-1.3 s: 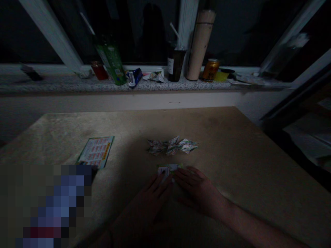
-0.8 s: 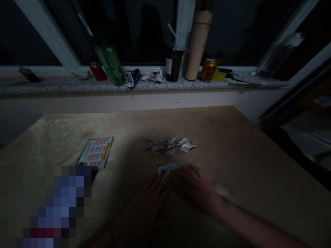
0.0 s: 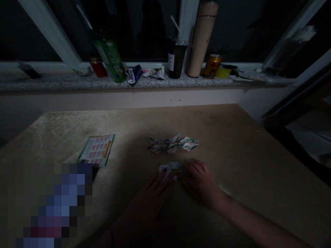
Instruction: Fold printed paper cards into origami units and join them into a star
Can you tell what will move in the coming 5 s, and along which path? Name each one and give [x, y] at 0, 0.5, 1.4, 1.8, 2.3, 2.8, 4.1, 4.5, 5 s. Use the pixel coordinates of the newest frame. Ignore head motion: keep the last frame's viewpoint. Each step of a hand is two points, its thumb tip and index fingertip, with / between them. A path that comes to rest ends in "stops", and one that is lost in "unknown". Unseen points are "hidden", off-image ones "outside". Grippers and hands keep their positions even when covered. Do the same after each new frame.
green and white folded printed card: [173, 170] [173, 170] [172, 170] [173, 169] [172, 170] [170, 172] [176, 178] stops
left hand: [175, 226]/[177, 183] [175, 228]/[177, 182] [176, 227]/[178, 182] [176, 228]/[177, 182] [172, 197]/[177, 179] [162, 191]/[177, 182] [167, 179]/[169, 177] [166, 178]/[168, 177] [162, 182]/[170, 172]
right hand: [182, 180]/[177, 176] [185, 177]/[179, 173] [186, 173]/[182, 169] [186, 173]/[181, 169] [183, 177]/[177, 171] [182, 181]/[175, 175] [188, 175]/[179, 165] [187, 180]/[174, 174] [185, 181]/[174, 173]

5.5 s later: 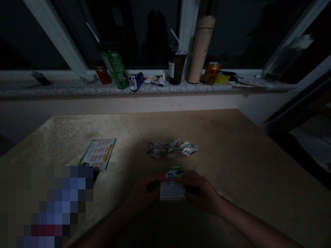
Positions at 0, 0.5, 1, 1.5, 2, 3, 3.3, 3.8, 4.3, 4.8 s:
green and white folded printed card: [173, 185] [174, 180] [173, 181] [175, 183] [175, 184] [175, 184] [174, 185] [176, 186] [179, 184] [180, 182]
left hand: [166, 189]/[170, 182] [168, 194]/[172, 179] [169, 189]/[172, 179] [172, 193]/[176, 188] [171, 195]/[171, 196] [172, 189]/[170, 202] [173, 193]/[168, 207] [173, 196]/[171, 203] [172, 192]/[169, 202] [172, 191]/[171, 201]
right hand: [185, 192]/[173, 180] [181, 189]/[176, 188] [181, 186]/[178, 169] [177, 195]/[174, 173] [177, 187]/[177, 189] [177, 186]/[178, 190] [176, 192]/[177, 194] [176, 193]/[178, 196] [176, 192]/[178, 185] [177, 190]/[179, 181]

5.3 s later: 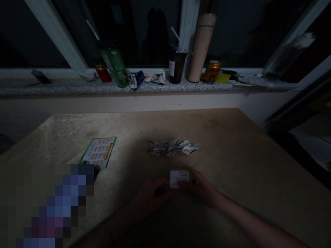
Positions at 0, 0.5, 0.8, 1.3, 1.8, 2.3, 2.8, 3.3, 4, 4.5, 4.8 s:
green and white folded printed card: [180, 179] [176, 183] [172, 179] [170, 180] [173, 173] [174, 176] [173, 181] stops
left hand: [171, 193]/[171, 194] [175, 192]/[171, 203] [170, 187]/[168, 201] [172, 187]/[173, 198] [167, 180]/[169, 194] [172, 186]/[176, 176] [169, 181]/[172, 173] [166, 176]/[169, 178] [169, 184]/[171, 182] [170, 192]/[170, 193] [172, 193]/[174, 189]
right hand: [178, 183]/[179, 179] [175, 191]/[176, 183] [176, 184]/[176, 184] [178, 182]/[176, 187] [182, 180]/[182, 161] [179, 188]/[173, 177] [180, 196]/[173, 187] [182, 193]/[171, 185] [180, 198]/[173, 185] [180, 191]/[177, 182] [179, 186]/[181, 163]

